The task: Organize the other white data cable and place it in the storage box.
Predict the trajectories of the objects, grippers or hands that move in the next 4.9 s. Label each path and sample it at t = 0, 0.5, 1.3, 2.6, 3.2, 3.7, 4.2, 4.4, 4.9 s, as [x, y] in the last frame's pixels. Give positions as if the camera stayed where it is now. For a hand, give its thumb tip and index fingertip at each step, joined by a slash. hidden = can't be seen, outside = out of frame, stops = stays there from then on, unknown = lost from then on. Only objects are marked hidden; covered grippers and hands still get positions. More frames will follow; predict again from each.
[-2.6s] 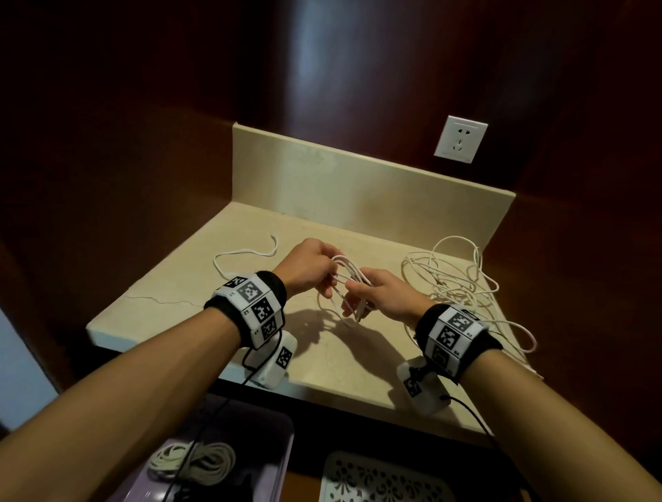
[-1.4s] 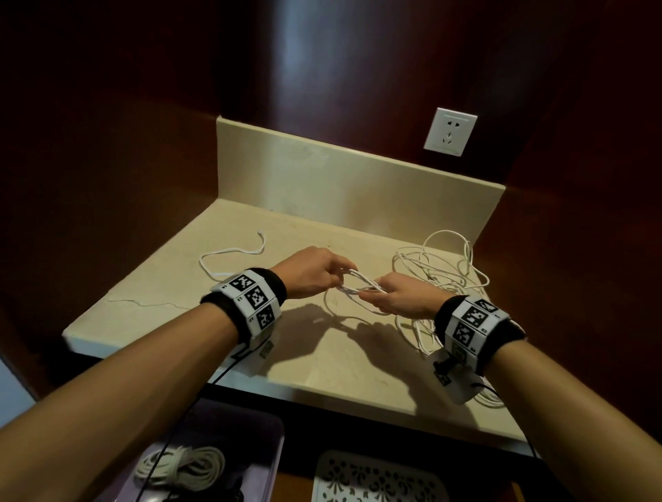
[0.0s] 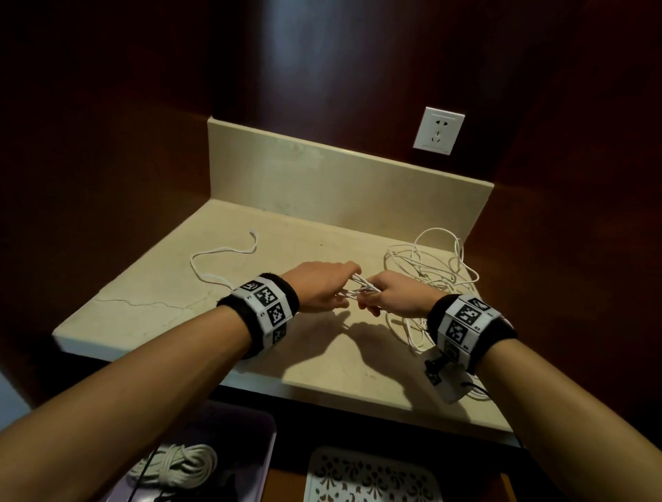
white data cable: [358, 289] [356, 274] [346, 281] [335, 264] [326, 281] [326, 280] [340, 278] stops
left hand: [348, 300]/[356, 272] [339, 283]/[330, 286] [335, 280]/[326, 283] [317, 260]/[326, 258] [339, 292]/[311, 299] [338, 283]/[304, 297] [333, 279]/[304, 290] [330, 281]/[314, 290] [335, 303]/[307, 297]
right hand: [355, 293]/[363, 309] [360, 289]/[354, 258] [346, 288]/[357, 294] [337, 273]/[339, 285] [346, 282]/[341, 284] [333, 286]/[339, 284] [347, 297]/[347, 289] [355, 292]/[350, 286] [363, 285]/[345, 274]

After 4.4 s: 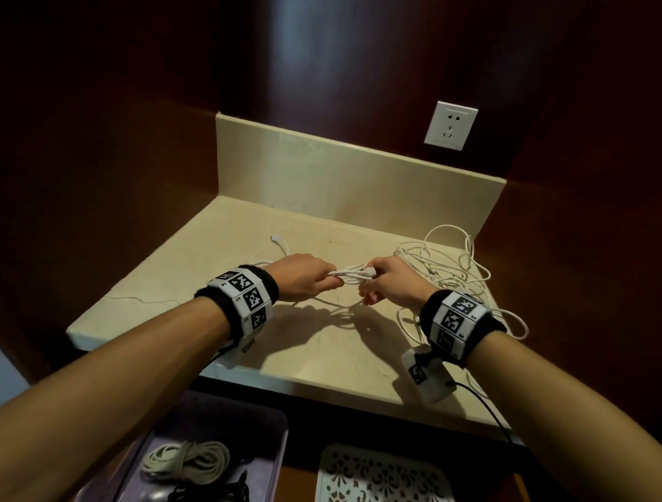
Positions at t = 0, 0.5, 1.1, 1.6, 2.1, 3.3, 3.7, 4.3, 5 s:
white data cable: [351, 274] [349, 273] [350, 278] [342, 289] [343, 288] [354, 268] [348, 273] [327, 273] [324, 271]
left hand: [342, 279]/[325, 288] [347, 302]/[319, 295] [328, 286]/[312, 289] [329, 289]/[317, 288] [332, 291]/[328, 285] [332, 276]/[334, 270] [338, 260]/[339, 276] [312, 257]/[318, 272] [313, 255]/[315, 269]
right hand: [366, 291]/[362, 284] [376, 283]/[357, 272] [370, 283]/[359, 257] [350, 297]/[354, 290] [343, 294]/[360, 304] [381, 270]/[386, 279] [371, 272]/[369, 278] [328, 301]/[325, 291] [328, 282]/[332, 290]

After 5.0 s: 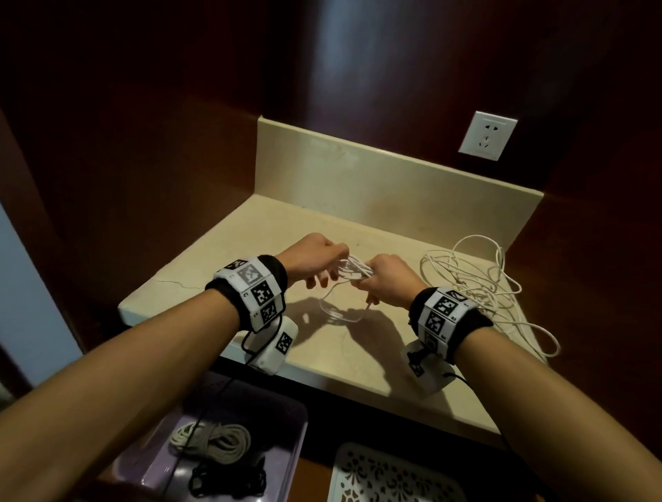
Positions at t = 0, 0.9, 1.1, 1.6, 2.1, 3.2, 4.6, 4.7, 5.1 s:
white data cable: [353, 270] [357, 277] [358, 275] [367, 264] [351, 230] [351, 284] [362, 275] [363, 279] [355, 295]
left hand: [343, 253]/[344, 268] [353, 282]/[344, 289] [368, 281]/[341, 290] [360, 258]/[332, 278] [343, 224]/[329, 258] [337, 267]/[328, 288] [352, 268]/[329, 277] [351, 272]/[327, 280] [352, 289]/[326, 302]
right hand: [355, 281]/[359, 289] [358, 284]/[362, 289] [347, 285]/[365, 291] [355, 280]/[364, 257] [361, 268]/[363, 291] [371, 251]/[371, 268] [375, 289]/[376, 298] [384, 283]/[384, 293] [371, 259]/[378, 271]

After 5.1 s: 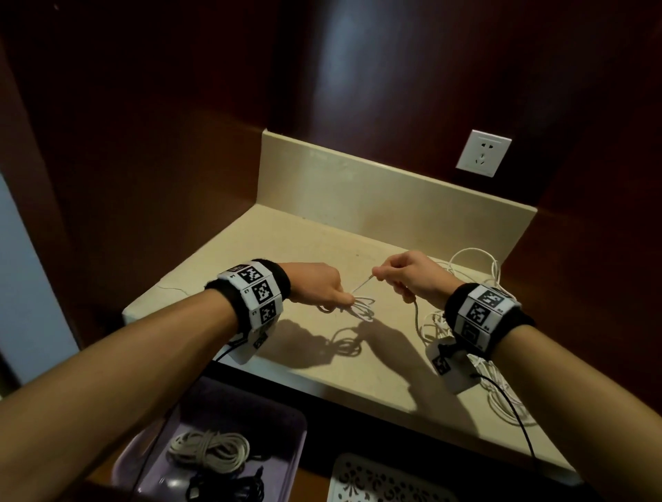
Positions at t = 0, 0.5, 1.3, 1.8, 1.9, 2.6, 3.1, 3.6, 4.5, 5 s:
white data cable: [356, 304] [357, 254] [363, 285] [355, 265] [353, 259] [358, 256] [351, 300] [345, 264] [347, 272] [356, 275]
left hand: [353, 299]/[328, 311] [351, 242]/[340, 274] [355, 280]/[338, 296] [352, 262]/[324, 282] [351, 250]/[326, 278] [354, 253]/[331, 269] [352, 294]/[324, 306] [345, 252]/[319, 278] [344, 259]/[341, 278] [365, 279]/[343, 274]
right hand: [372, 270]/[379, 282] [354, 274]/[350, 280] [383, 286]/[394, 300] [369, 263]/[364, 270] [363, 266]/[362, 272] [364, 290]/[366, 305] [373, 270]/[365, 279] [353, 276]/[354, 276] [359, 275]/[365, 273] [368, 274]/[371, 275]

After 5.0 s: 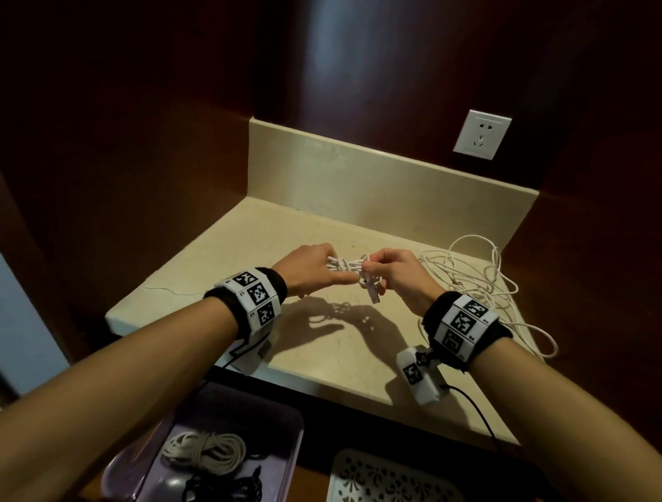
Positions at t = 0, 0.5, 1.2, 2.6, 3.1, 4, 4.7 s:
white data cable: [351, 268] [353, 281] [358, 286] [352, 278] [350, 275] [360, 270] [358, 263]
left hand: [359, 273]/[337, 267] [344, 280]/[346, 282] [359, 281]/[346, 286] [352, 267]/[342, 281] [361, 252]/[344, 273] [361, 256]/[340, 270] [361, 248]/[343, 256]
right hand: [362, 267]/[366, 268] [358, 274]/[359, 275] [362, 275]/[361, 278] [358, 278]/[364, 275] [361, 276]/[368, 270] [371, 281]/[372, 258] [369, 286]/[360, 275]

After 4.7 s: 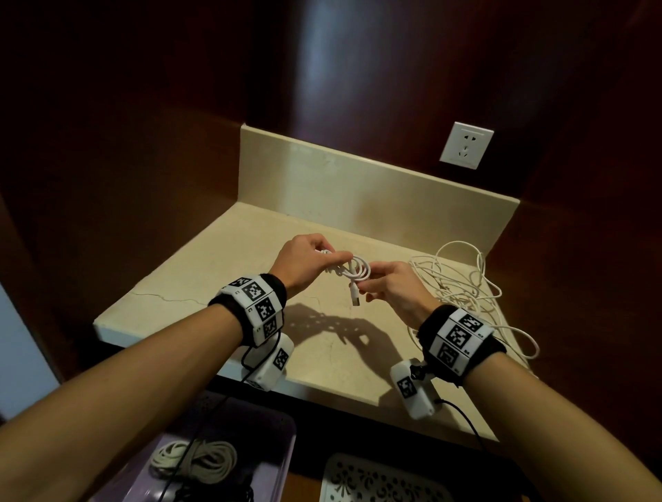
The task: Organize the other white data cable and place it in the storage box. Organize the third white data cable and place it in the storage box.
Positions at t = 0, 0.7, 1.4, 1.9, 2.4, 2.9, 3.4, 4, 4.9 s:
white data cable: [350, 268] [353, 258] [353, 271] [355, 255] [338, 285] [278, 347] [197, 410] [204, 405] [221, 483]
left hand: [352, 253]/[335, 261] [346, 252]/[338, 258] [346, 267]/[339, 271] [350, 252]/[343, 254] [339, 278]/[332, 279] [265, 338]/[268, 326] [191, 395]/[198, 380] [188, 363]/[185, 351] [186, 354]/[180, 355]
right hand: [360, 290]/[351, 279] [372, 265]/[366, 273] [385, 269]/[381, 277] [375, 249]/[367, 258] [354, 287]/[348, 290] [306, 357]/[300, 363] [224, 420]/[217, 435] [229, 407]/[239, 409] [244, 442]/[256, 436]

